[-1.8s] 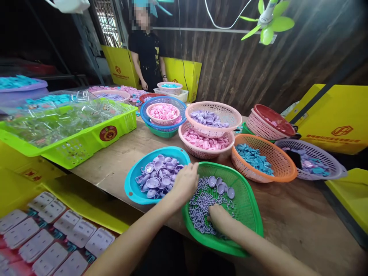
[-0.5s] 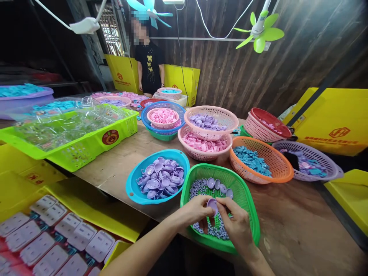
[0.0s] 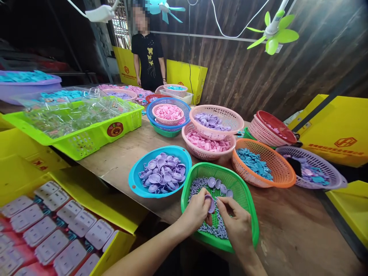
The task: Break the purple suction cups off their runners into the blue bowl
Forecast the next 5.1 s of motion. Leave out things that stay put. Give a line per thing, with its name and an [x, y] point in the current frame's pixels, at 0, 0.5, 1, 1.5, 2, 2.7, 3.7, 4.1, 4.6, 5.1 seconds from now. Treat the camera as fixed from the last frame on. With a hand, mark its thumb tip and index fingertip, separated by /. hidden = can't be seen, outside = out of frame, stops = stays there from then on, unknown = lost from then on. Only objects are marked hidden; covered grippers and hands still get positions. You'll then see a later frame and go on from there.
purple suction cup: [212, 182] [212, 182] [212, 182] [212, 182] [215, 187] [213, 192] [213, 198] [212, 196] hidden hidden
left hand: [210, 198]/[213, 201] [211, 198]/[214, 205] [210, 201]/[213, 206] [190, 172]/[193, 163] [221, 180]/[218, 179] [208, 189]/[214, 183] [210, 193]/[214, 194] [209, 194]/[210, 195] [176, 163]/[177, 158] [217, 182]/[216, 181]
right hand: [220, 202]/[217, 201] [217, 200]/[214, 203] [212, 198]/[210, 204] [221, 214]/[218, 210] [223, 210]/[220, 211] [228, 196]/[225, 199] [218, 196]/[215, 197] [215, 195]/[212, 200] [217, 196]/[216, 197] unknown

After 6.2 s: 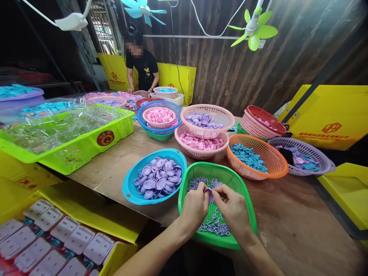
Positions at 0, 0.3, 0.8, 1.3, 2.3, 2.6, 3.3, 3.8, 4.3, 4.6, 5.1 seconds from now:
purple suction cup: [215, 183] [215, 183] [215, 183] [213, 187] [208, 198] [206, 199] [202, 197] [194, 194] hidden hidden hidden
purple suction cup: [220, 186] [220, 186] [220, 186] [220, 186] [220, 186] [220, 186] [220, 186] [220, 186] [218, 192] [198, 186] [197, 188]
left hand: [208, 191]/[208, 194] [207, 194]/[207, 196] [169, 166]/[170, 161] [223, 178]/[220, 175] [207, 198]/[203, 195] [206, 195]/[204, 194] [201, 197]/[206, 201] [188, 191]/[191, 191] [197, 188]/[198, 174] [198, 184]/[202, 183] [195, 185]/[199, 184]
right hand: [214, 191]/[213, 196] [211, 193]/[211, 199] [218, 197]/[217, 195] [220, 205]/[215, 205] [215, 196]/[213, 202] [216, 195]/[214, 196] [207, 200]/[202, 199] [207, 192]/[201, 191] [221, 189]/[221, 193] [206, 191]/[204, 194] [213, 202]/[209, 201]

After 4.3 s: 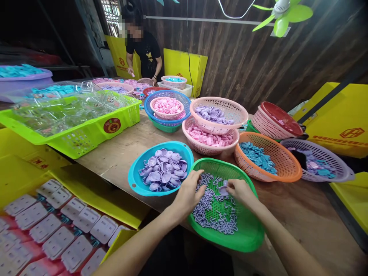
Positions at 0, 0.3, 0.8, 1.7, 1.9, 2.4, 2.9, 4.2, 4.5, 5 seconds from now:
purple suction cup: [224, 190] [205, 183] [205, 186] [209, 189] [209, 189] hidden hidden hidden hidden hidden
purple suction cup: [235, 190] [235, 190] [235, 190] hidden hidden [226, 186] hidden hidden [206, 195] [207, 197]
left hand: [205, 186]/[206, 171] [206, 181]/[210, 180] [203, 182]/[207, 181] [207, 189]/[211, 190] [207, 190]/[208, 194] [171, 160]/[169, 153] [212, 191]/[215, 179] [205, 185]/[211, 180] [204, 188]/[209, 187] [211, 191]/[214, 190]
right hand: [227, 188]/[227, 191] [213, 188]/[210, 191] [218, 199]/[214, 198] [213, 188]/[211, 192] [212, 190]/[210, 196] [230, 182]/[226, 178] [230, 191]/[224, 182] [216, 186]/[211, 184] [218, 195]/[217, 198] [217, 192]/[217, 194]

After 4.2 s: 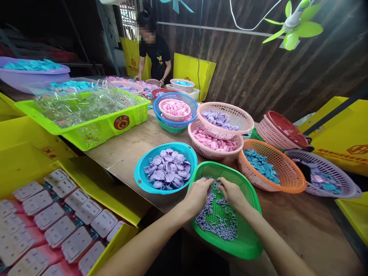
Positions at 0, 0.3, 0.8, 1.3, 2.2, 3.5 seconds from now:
purple suction cup: hidden [211, 197] [212, 198] [214, 198] [211, 201] [205, 265]
left hand: [209, 187]/[215, 183] [208, 190]/[213, 190] [216, 194]/[218, 193] [219, 197]/[221, 198] [218, 201]/[219, 202] [205, 274]/[213, 263]
right hand: [219, 190]/[215, 187] [220, 199]/[219, 203] [221, 195]/[220, 198] [221, 195]/[218, 194] [218, 205]/[212, 194] outside

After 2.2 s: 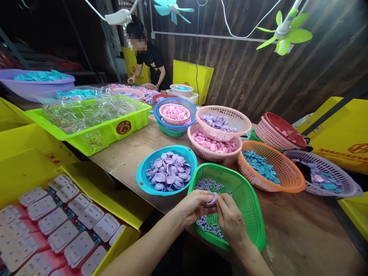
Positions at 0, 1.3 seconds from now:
purple suction cup: [211, 200] [204, 263]
left hand: [217, 199]/[218, 200] [204, 265]/[212, 256]
right hand: [218, 204]/[212, 194] [210, 275]/[206, 274]

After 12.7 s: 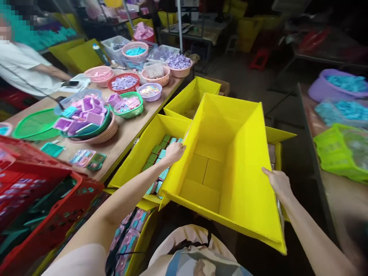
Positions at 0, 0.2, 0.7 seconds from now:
large empty yellow box: [221, 165] [210, 172] [210, 201]
left hand: [185, 146]/[180, 151] [175, 155]/[171, 160] [169, 201]/[163, 206]
right hand: [262, 167]/[265, 177] [260, 180]/[265, 193] [267, 206]/[278, 214]

